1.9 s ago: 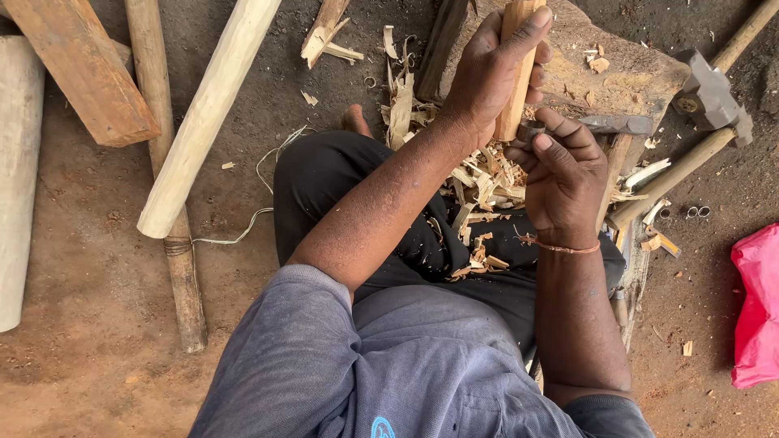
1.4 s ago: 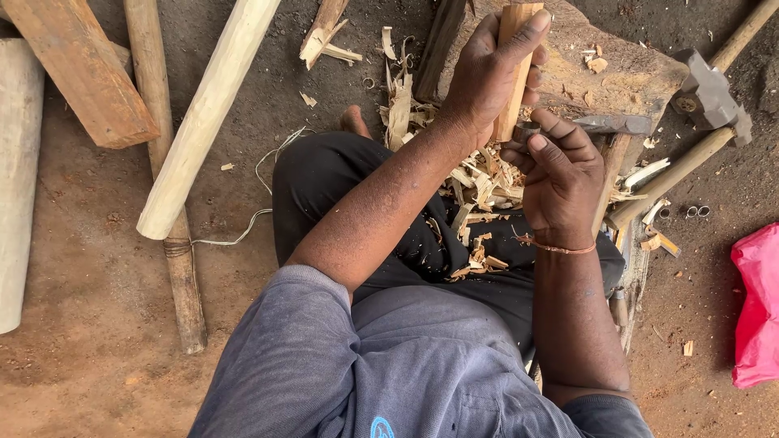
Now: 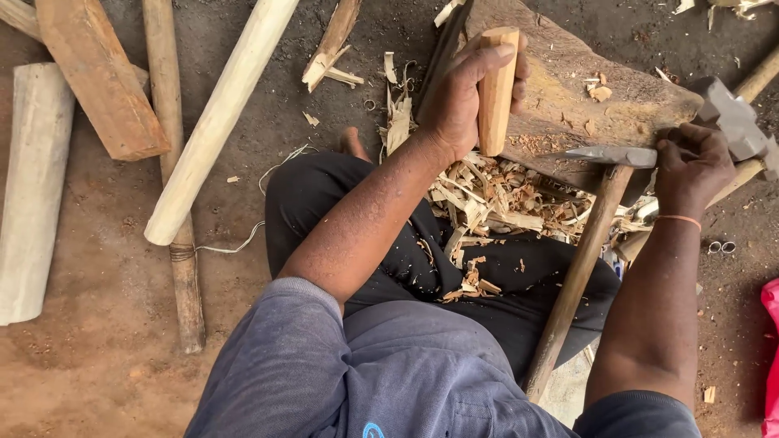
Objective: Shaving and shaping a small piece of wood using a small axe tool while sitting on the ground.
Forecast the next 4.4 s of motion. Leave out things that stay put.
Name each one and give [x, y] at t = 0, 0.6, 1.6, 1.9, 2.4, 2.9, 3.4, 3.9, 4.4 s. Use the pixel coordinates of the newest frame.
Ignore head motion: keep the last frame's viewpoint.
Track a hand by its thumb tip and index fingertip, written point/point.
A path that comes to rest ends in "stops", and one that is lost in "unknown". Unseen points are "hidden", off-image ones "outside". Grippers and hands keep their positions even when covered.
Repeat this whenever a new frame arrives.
small carved wooden handle piece: [497, 91] [462, 61] [472, 79] [468, 85] stops
small adze axe with wooden handle: [612, 190] [628, 192] [603, 198] [498, 160] [524, 186] [508, 173] [534, 187] [499, 177] [557, 208]
small metal ferrule ring: [667, 135] [662, 164] stops
left hand: [503, 51]/[522, 43] [464, 1]/[465, 8] [473, 16]/[471, 33] [471, 17]/[468, 20] [478, 11]/[475, 27] [480, 20]/[472, 19] [481, 13]/[476, 22] [486, 16]/[477, 16] [482, 6]/[481, 21]
right hand: [666, 141]/[682, 134] [585, 231]/[653, 183] [561, 233]/[642, 179] [496, 207]/[516, 136] [538, 225]/[585, 159] [506, 216]/[528, 149] [529, 231]/[599, 148] [504, 219]/[521, 154] [550, 247]/[642, 160]

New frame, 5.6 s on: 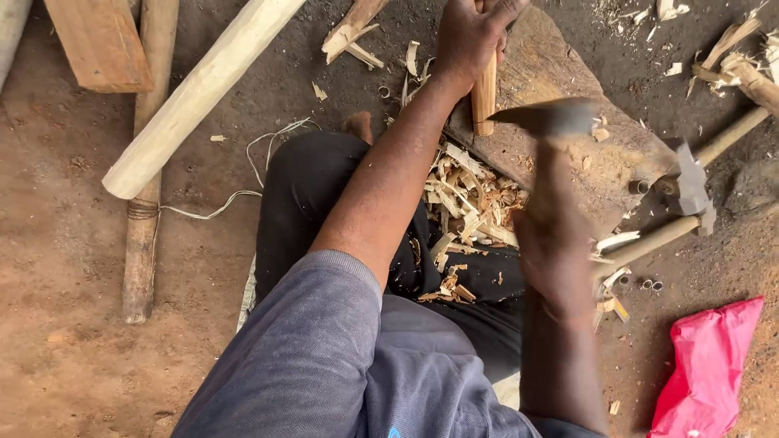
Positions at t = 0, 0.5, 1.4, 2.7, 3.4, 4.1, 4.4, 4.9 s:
small adze axe with wooden handle: [548, 164] [531, 169] [667, 230] [549, 162] [586, 178] [644, 231] [613, 191] [541, 165]
left hand: outside/[505, 14] outside/[504, 8] [520, 10]/[500, 26] outside/[505, 12] outside/[505, 5] outside/[507, 14] outside/[503, 12] outside
right hand: [524, 217]/[582, 155] [508, 213]/[551, 155] [594, 259]/[738, 216] [543, 213]/[630, 149] [542, 224]/[614, 160] [579, 255]/[705, 198] [561, 231]/[663, 167] [512, 211]/[564, 141]

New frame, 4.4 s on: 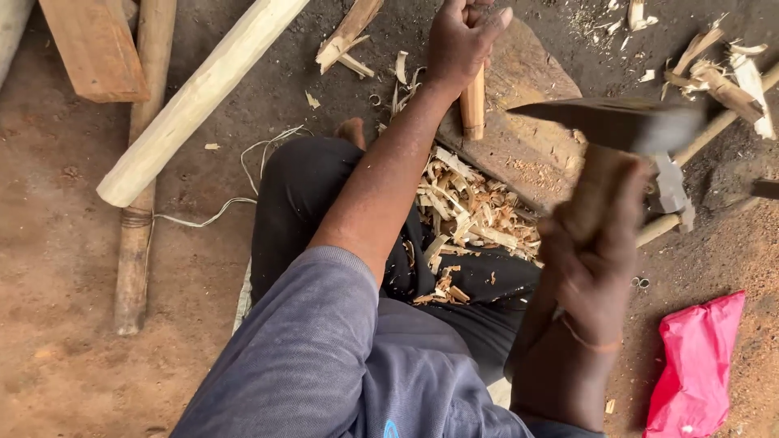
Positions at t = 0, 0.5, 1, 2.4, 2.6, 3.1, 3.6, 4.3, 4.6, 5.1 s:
small carved wooden handle piece: [473, 82] [474, 83] [481, 85] [473, 80] [479, 84] [475, 78] [476, 79] [474, 77] [469, 80] [538, 69]
small adze axe with wooden handle: [596, 185] [528, 163] [542, 166] [615, 224] [530, 166] [529, 168] [529, 171] [566, 163] [532, 166] [575, 181]
left hand: [512, 9]/[487, 21] outside/[483, 8] [522, 12]/[491, 25] [519, 12]/[503, 15] outside/[505, 12] [525, 7]/[502, 8] [525, 12]/[500, 11] [516, 16]/[502, 5] [516, 21]/[502, 11] [572, 69]/[574, 50]
right hand: [549, 226]/[642, 160] [501, 210]/[549, 140] [508, 214]/[565, 144] [556, 247]/[655, 180] [515, 207]/[572, 139] [561, 227]/[664, 160] [537, 220]/[617, 158] [533, 204]/[603, 139] [535, 206]/[614, 140] [536, 203]/[599, 164]

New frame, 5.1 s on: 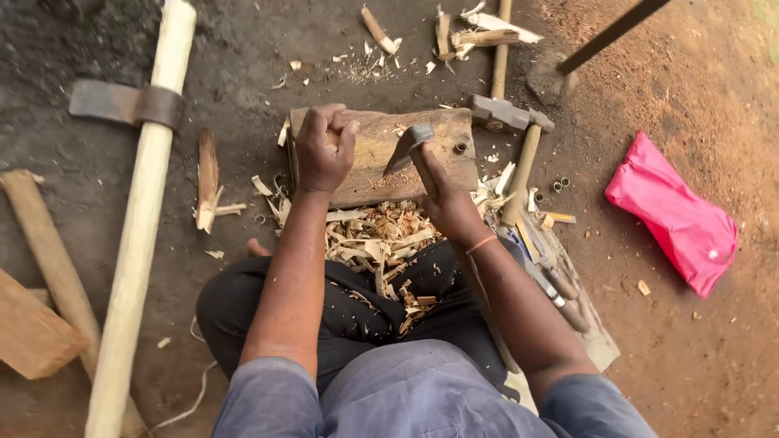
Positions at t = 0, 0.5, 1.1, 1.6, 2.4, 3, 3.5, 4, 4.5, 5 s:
small carved wooden handle piece: [333, 135] [340, 181] [332, 167] [353, 173] [362, 140] [380, 124] [392, 139] [388, 138] [377, 140] [387, 153]
small adze axe with wooden handle: [425, 167] [449, 173] [440, 187] [451, 183] [503, 155] [450, 159] [488, 161] [441, 168] [440, 182] [439, 167]
left hand: [351, 119]/[340, 111] [349, 181]/[329, 170] [343, 153]/[327, 140] [354, 142]/[350, 116] [376, 143]/[346, 115] [398, 102]/[391, 104] [406, 112]/[403, 114] [391, 105]/[389, 108] [381, 112]/[381, 119] [398, 126]/[397, 134]
right hand: [420, 199]/[425, 146] [445, 205]/[451, 148] [444, 221]/[440, 166] [445, 208]/[462, 164] [497, 221]/[515, 197] [452, 201]/[457, 137] [486, 206]/[491, 134] [449, 211]/[443, 157] [450, 223]/[448, 168] [445, 209]/[446, 146]

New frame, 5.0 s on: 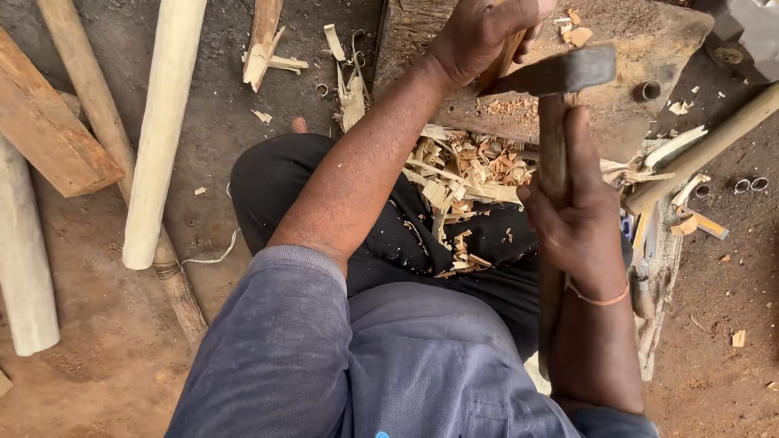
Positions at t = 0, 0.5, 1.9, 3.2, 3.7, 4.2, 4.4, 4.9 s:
small adze axe with wooden handle: [554, 131] [565, 139] [625, 157] [601, 144] [651, 159] [686, 168] [546, 130] [566, 137]
left hand: [537, 17]/[534, 23] [538, 17]/[533, 25] [543, 7]/[536, 14] [527, 4]/[535, 6] [534, 11]/[533, 22] [527, 6]/[525, 23] [529, 14]/[525, 21] outside/[531, 11]
right hand: [528, 189]/[583, 107] [533, 197]/[591, 111] [577, 215]/[667, 143] [566, 202]/[645, 118] [594, 216]/[717, 139] [616, 216]/outside [527, 194]/[572, 113] [544, 204]/[594, 122]

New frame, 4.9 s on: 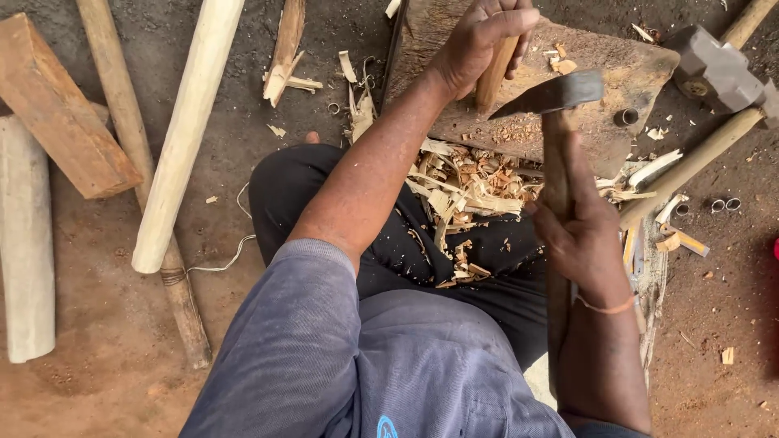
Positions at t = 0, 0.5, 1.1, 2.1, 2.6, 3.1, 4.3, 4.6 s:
small adze axe with wooden handle: [557, 146] [596, 141] [654, 172] [559, 141] [598, 136] [556, 140] [585, 159] [616, 159]
right hand: [537, 209]/[583, 131] [562, 206]/[624, 126] [562, 202]/[625, 125] [538, 215]/[580, 133] [560, 205]/[630, 128] [536, 201]/[578, 131] [554, 214]/[613, 133] [561, 212]/[640, 138]

